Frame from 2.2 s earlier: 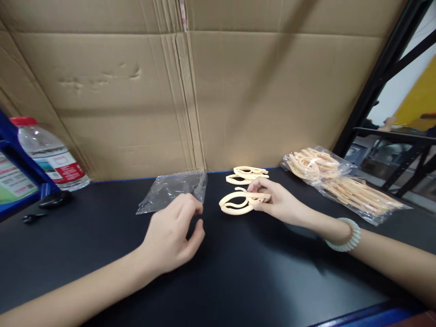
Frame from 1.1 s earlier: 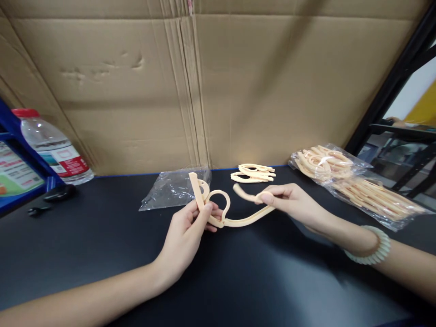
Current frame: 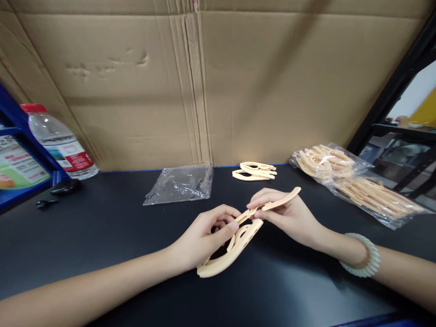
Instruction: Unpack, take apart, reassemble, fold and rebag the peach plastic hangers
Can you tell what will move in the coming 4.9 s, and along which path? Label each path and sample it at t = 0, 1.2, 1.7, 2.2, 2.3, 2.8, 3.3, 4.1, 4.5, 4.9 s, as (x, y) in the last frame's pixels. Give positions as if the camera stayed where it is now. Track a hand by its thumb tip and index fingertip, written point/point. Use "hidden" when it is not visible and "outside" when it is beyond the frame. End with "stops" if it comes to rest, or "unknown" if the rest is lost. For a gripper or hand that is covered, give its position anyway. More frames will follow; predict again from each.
peach plastic folding hanger: (237, 240) (234, 273) (209, 229) (224, 226) (224, 226) (219, 238) (251, 192) (232, 218) (218, 211) (219, 209)
curved peach hanger arm: hidden hidden hidden hidden hidden hidden hidden hidden (289, 208) (257, 193)
left hand: (242, 223)/(246, 224) (243, 236)/(237, 256) (230, 201)/(235, 208) (220, 197)/(231, 192) (213, 189)/(230, 192) (225, 204)/(222, 199) (226, 199)/(236, 206) (233, 208)/(230, 221) (220, 200)/(216, 217) (220, 199)/(220, 213)
right hand: (253, 214)/(248, 209) (263, 269)/(269, 269) (275, 199)/(267, 188) (251, 241)/(240, 230) (248, 244)/(241, 246) (246, 234)/(247, 237) (274, 188)/(276, 190) (249, 232)/(255, 238) (257, 230)/(256, 233) (266, 216)/(257, 216)

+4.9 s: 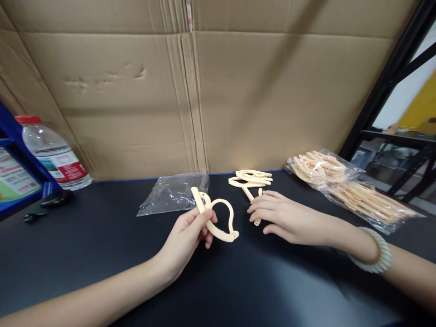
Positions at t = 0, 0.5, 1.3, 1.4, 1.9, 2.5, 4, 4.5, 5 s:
peach plastic folding hanger: (215, 220) (217, 224) (220, 222) (221, 224) (216, 244) (228, 233) (223, 235) (224, 238) (228, 249)
curved peach hanger arm: (252, 202) (253, 200) (268, 199) (267, 199) stops
left hand: (216, 209)/(216, 224) (221, 212)/(217, 231) (221, 210)/(218, 230) (222, 211)/(217, 232) (225, 217)/(228, 221) (223, 230)/(231, 224) (218, 209)/(215, 216) (213, 217)/(209, 196) (238, 258)/(236, 266)
right hand: (263, 226)/(253, 226) (264, 217)/(257, 217) (280, 218)/(271, 217) (277, 218)/(262, 212) (253, 233)/(243, 226) (246, 229)/(241, 230) (259, 233)/(238, 224) (246, 254)/(244, 246) (246, 272)/(251, 263)

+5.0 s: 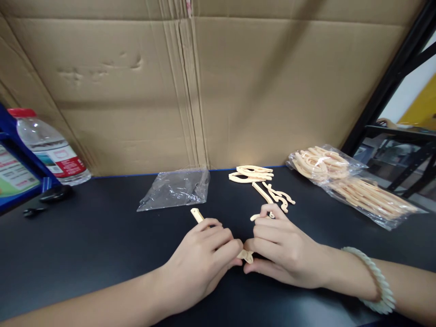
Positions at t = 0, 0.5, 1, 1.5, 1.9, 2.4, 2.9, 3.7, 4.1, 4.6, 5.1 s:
peach plastic folding hanger: (228, 243) (198, 218) (217, 215) (218, 198) stops
peach plastic folding hanger: (255, 170) (255, 170) (255, 170) (255, 170) (253, 169) (259, 161) (258, 229) (232, 219) (238, 221) (232, 252) (233, 274)
peach hanger hook: hidden (257, 237) (250, 216) (240, 197) stops
left hand: (238, 253)/(236, 261) (231, 257)/(236, 271) (225, 249)/(247, 260) (224, 235)/(236, 232) (223, 235)/(235, 234) (223, 236)/(234, 237) (232, 228)/(234, 211) (206, 204)/(213, 204) (228, 225)/(233, 219) (238, 242)/(246, 233) (243, 246)/(240, 267)
right hand: (246, 266)/(251, 257) (245, 244)/(248, 250) (249, 224)/(240, 212) (251, 211)/(243, 207) (257, 175)/(256, 164) (262, 164)/(262, 154) (266, 205)/(254, 181) (262, 200)/(264, 204) (256, 214)/(260, 209) (253, 231)/(251, 233) (261, 253)/(251, 259)

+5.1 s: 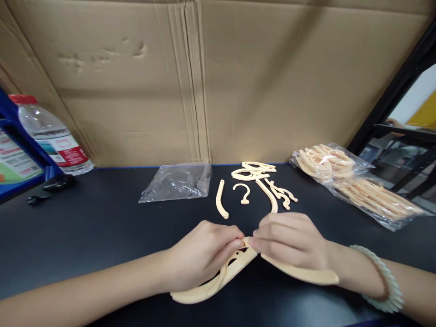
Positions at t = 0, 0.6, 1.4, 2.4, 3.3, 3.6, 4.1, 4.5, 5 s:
peach plastic folding hanger: (235, 267) (214, 245) (224, 239) (223, 222) (225, 219) (227, 221) (233, 239) (227, 216) (234, 220)
peach hanger end piece: hidden (287, 178) (292, 189) stops
curved peach hanger arm: hidden hidden hidden (276, 211) (272, 192) stops
left hand: (245, 241)/(241, 261) (235, 206)/(241, 217) (223, 194)/(234, 198) (226, 203)/(230, 212) (227, 204)/(230, 210) (233, 209)/(233, 217) (238, 224)/(239, 230) (222, 211)/(229, 200) (222, 223)/(237, 211)
right hand: (263, 248)/(252, 254) (286, 182)/(278, 181) (246, 263)/(236, 263) (265, 226)/(255, 232) (272, 217)/(247, 206) (259, 250)/(235, 248) (253, 240)/(235, 218) (258, 212)/(248, 200) (250, 220)/(245, 233)

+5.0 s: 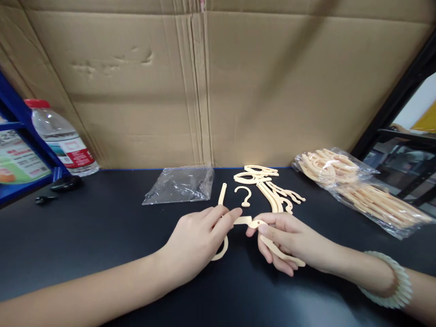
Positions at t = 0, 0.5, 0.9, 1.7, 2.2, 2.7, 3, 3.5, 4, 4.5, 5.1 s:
peach plastic folding hanger: (238, 223) (243, 237) (219, 242) (224, 232) (233, 239) (240, 241) (239, 246) (212, 211) (218, 198) (218, 192) (218, 192)
peach hanger end piece: hidden hidden (269, 219) (289, 184) stops
peach hanger hook: hidden hidden hidden hidden hidden hidden hidden (269, 225) (264, 209) (252, 191) (251, 192)
left hand: (225, 226)/(240, 214) (238, 240)/(229, 249) (234, 221)/(227, 241) (218, 195)/(220, 210) (220, 200)/(222, 206) (240, 244)/(243, 239) (249, 259)/(243, 269) (239, 252)/(247, 270) (216, 222)/(230, 224) (219, 223)/(230, 226) (221, 224)/(235, 225)
right hand: (253, 224)/(249, 237) (252, 238)/(263, 259) (269, 223)/(263, 231) (300, 184)/(281, 184) (257, 259)/(246, 243) (257, 254)/(257, 250) (257, 263)/(263, 262) (259, 232)/(255, 240) (260, 216)/(251, 212) (271, 196)/(259, 191) (258, 201)/(253, 203)

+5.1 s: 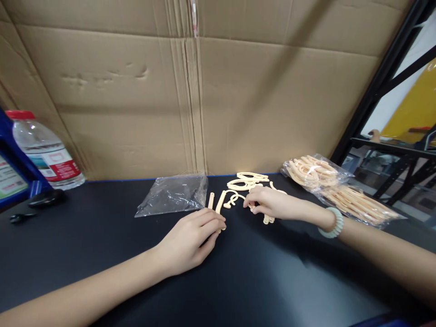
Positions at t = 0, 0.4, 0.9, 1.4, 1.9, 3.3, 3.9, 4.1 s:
peach plastic folding hanger: (245, 184) (245, 184) (245, 184) (245, 184) (247, 184) (247, 235) (240, 225) (236, 228)
peach hanger hook: (244, 199) (227, 197) (246, 206) stops
left hand: (217, 232)/(230, 232) (215, 231)/(226, 229) (215, 229)/(225, 224) (216, 228)/(226, 224) (216, 229)/(227, 227) (234, 234)/(238, 230) (221, 224)/(228, 216) (216, 215)/(221, 220)
right hand: (251, 208)/(246, 209) (229, 206)/(228, 209) (259, 207)/(251, 203) (285, 209)/(278, 202) (247, 188)/(244, 178) (249, 242)/(235, 215) (254, 229)/(252, 230) (255, 225)/(255, 228)

